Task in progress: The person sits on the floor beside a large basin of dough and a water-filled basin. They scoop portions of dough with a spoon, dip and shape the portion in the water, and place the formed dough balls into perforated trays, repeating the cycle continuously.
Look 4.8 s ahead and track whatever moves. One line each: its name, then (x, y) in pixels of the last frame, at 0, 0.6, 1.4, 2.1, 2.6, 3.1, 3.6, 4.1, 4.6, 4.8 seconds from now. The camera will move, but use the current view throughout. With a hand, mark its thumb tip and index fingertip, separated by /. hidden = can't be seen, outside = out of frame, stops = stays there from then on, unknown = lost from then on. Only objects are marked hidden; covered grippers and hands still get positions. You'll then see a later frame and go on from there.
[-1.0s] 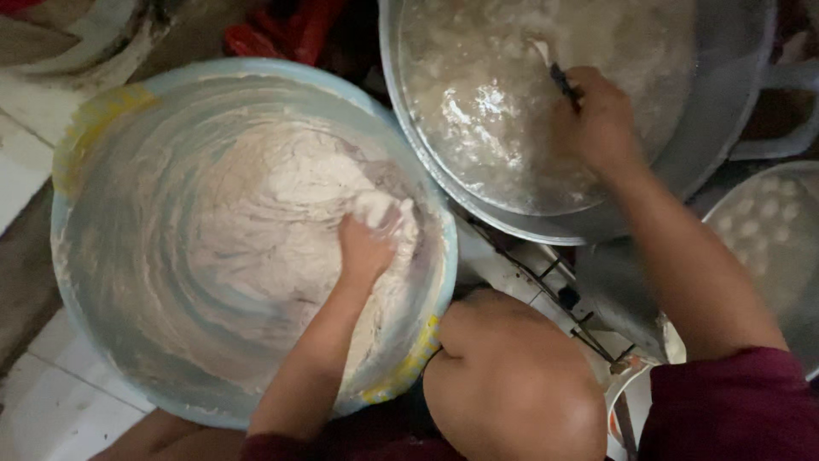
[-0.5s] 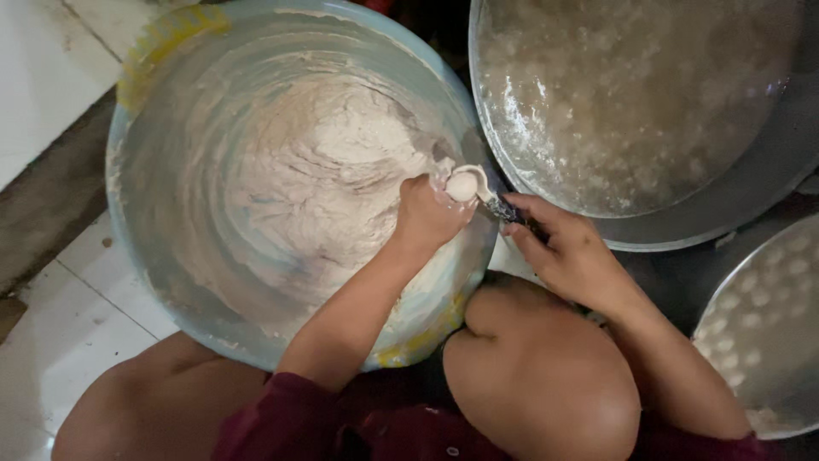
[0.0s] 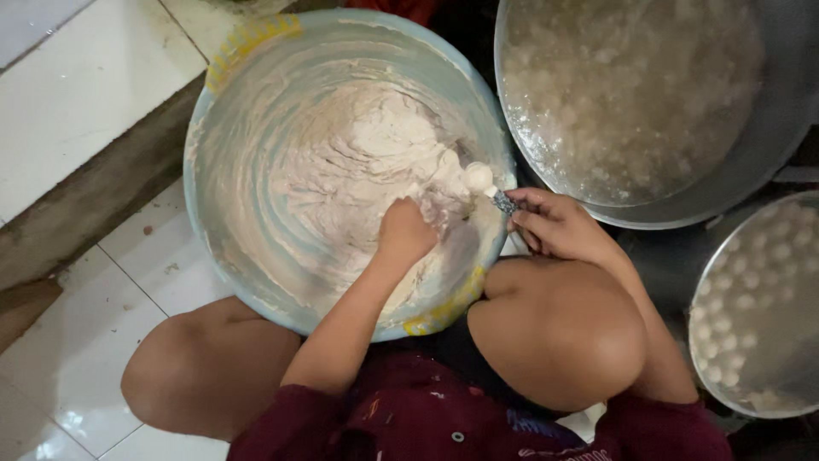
metal spoon with dark handle: (496, 196) (510, 206) hidden hidden hidden hidden hidden hidden hidden hidden
mass of pale dough: (377, 166) (382, 180) (377, 183) (389, 194) (394, 199) (403, 199) (399, 210) (390, 199) (374, 188) (402, 201)
left hand: (441, 217)/(419, 209) (410, 225)/(401, 217) (422, 230)/(414, 210) (414, 232)/(407, 221) (409, 229)/(407, 228) (419, 229)/(415, 229) (410, 239)/(423, 228) (352, 183)/(346, 182) (291, 147)/(289, 154) (408, 141)/(404, 143)
right hand: (516, 217)/(503, 198) (512, 224)/(503, 194) (707, 403)/(720, 396) outside outside outside outside unknown

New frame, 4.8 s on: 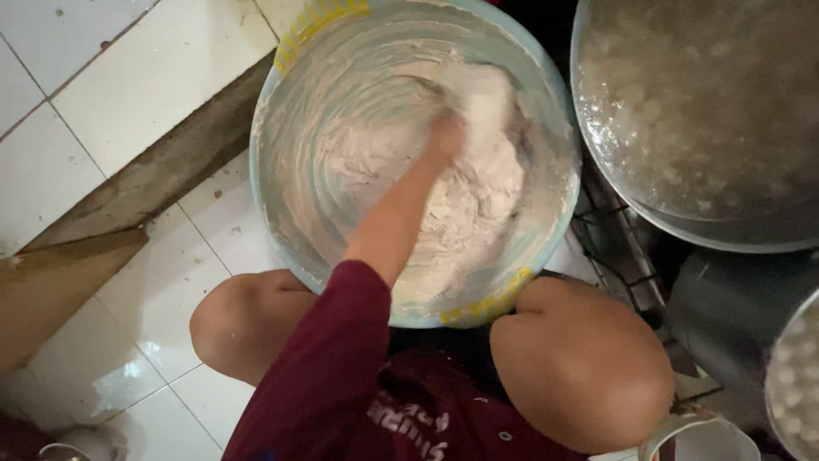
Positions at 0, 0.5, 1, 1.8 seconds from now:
metal spoon with dark handle: hidden (746, 149) (646, 201) (678, 182)
mass of pale dough: (454, 179) (433, 165) (452, 148) (439, 163)
left hand: (466, 120)/(462, 122) (373, 168)/(367, 168) (561, 202)/(552, 191) (458, 181)/(437, 196)
right hand: (797, 250)/(785, 261) (732, 158)/(761, 162) (674, 237)/(668, 212) (703, 216)/(694, 187)

